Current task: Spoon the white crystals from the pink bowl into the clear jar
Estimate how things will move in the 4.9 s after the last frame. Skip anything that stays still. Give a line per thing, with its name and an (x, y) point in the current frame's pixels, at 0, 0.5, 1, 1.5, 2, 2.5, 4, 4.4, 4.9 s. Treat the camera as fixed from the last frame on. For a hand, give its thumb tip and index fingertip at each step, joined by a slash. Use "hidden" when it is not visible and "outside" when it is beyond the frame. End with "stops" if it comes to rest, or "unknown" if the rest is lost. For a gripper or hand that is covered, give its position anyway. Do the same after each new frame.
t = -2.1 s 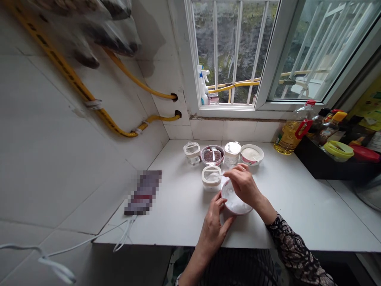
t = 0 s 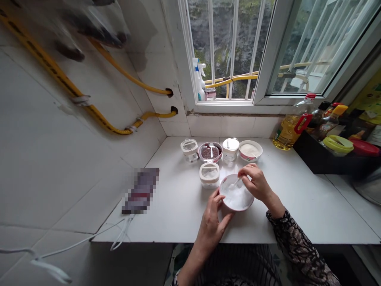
small white plastic spoon: (236, 183) (235, 186) (226, 169) (229, 169) (241, 190) (239, 189) (231, 170) (238, 179) (233, 184)
left hand: (228, 210)/(226, 198) (229, 210)/(226, 198) (228, 210)/(226, 198) (228, 211)/(227, 199) (232, 212)/(223, 204) stops
right hand: (242, 176)/(238, 181) (244, 177)/(239, 182) (237, 167)/(233, 167) (242, 168)/(236, 169) (247, 178)/(244, 184) (243, 180)/(241, 186) (241, 167)/(235, 170) (240, 176)/(236, 180) (239, 181)/(234, 186)

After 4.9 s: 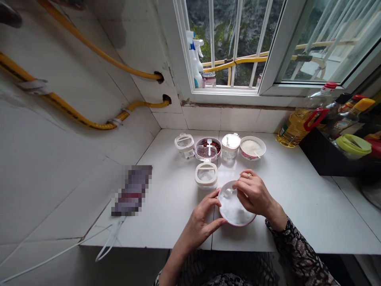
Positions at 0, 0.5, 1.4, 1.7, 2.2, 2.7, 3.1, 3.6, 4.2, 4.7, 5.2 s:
small white plastic spoon: (232, 190) (231, 190) (233, 189) (236, 187) (224, 171) (231, 174) (236, 185) (234, 187) (235, 188) (237, 187) (226, 169)
left hand: (225, 218)/(221, 209) (225, 219)/(221, 200) (232, 223)/(219, 200) (231, 223)/(221, 204) (231, 221)/(224, 209) stops
right hand: (239, 186)/(233, 192) (240, 189)/(232, 193) (242, 180)/(237, 186) (247, 178)/(242, 183) (239, 168)/(234, 169) (244, 171)/(240, 172) (242, 179)/(236, 183) (243, 179)/(238, 183) (246, 178)/(240, 183) (247, 177)/(244, 179) (238, 167)/(234, 168)

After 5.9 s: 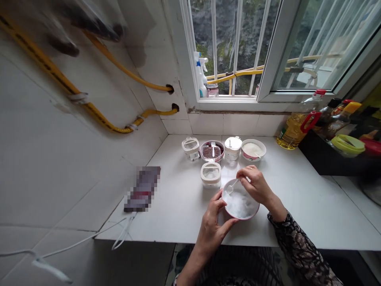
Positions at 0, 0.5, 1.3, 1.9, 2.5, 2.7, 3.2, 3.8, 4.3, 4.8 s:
small white plastic spoon: (235, 184) (236, 185) (226, 166) (238, 180) (238, 184) (238, 183) (220, 174) (236, 185) stops
right hand: (242, 176)/(237, 181) (246, 175)/(242, 180) (239, 165)/(236, 166) (246, 173)/(241, 178) (247, 175)/(243, 178) (248, 174)/(244, 176) (231, 173)/(223, 175) (243, 177)/(239, 181) (248, 174)/(244, 177) (246, 176)/(242, 180)

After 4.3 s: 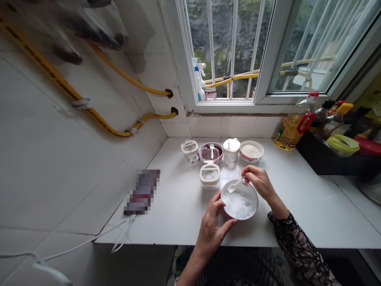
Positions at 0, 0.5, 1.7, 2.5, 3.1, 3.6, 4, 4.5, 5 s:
small white plastic spoon: (237, 184) (235, 185) (224, 170) (235, 186) (235, 181) (217, 174) (235, 180) (234, 187) (237, 188)
right hand: (246, 175)/(242, 178) (244, 176)/(240, 181) (238, 172)/(231, 172) (245, 177)/(241, 181) (245, 173)/(241, 176) (229, 174)/(220, 175) (244, 174)/(239, 178) (241, 181)/(237, 187) (246, 177)/(243, 183)

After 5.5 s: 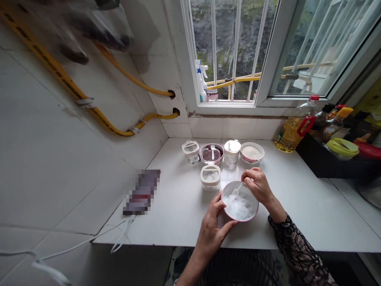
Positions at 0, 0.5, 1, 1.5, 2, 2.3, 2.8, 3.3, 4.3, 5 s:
small white plastic spoon: (239, 188) (238, 189) (236, 178) (218, 172) (232, 188) (237, 187) (236, 187) (238, 180) (235, 180) (237, 187)
right hand: (245, 178)/(242, 184) (245, 179)/(242, 185) (246, 172)/(242, 174) (230, 173)/(223, 175) (241, 182)/(235, 186) (244, 179)/(239, 184) (245, 178)/(241, 183) (246, 173)/(244, 176) (244, 173)/(240, 178) (246, 178)/(242, 181)

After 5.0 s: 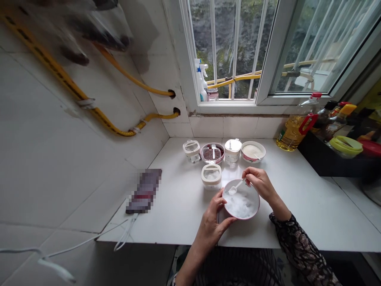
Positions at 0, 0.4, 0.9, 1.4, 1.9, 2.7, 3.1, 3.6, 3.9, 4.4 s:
small white plastic spoon: (238, 186) (229, 171) (215, 176) (214, 173) (216, 171) (235, 187) (236, 188) (237, 186) (239, 180) (218, 176)
right hand: (247, 177)/(243, 180) (239, 167)/(235, 168) (225, 170)/(217, 177) (224, 170)/(217, 177) (227, 170)/(218, 176) (241, 179)/(237, 185) (243, 180)/(239, 186) (245, 177)/(242, 181) (248, 172)/(245, 174) (228, 174)/(221, 178)

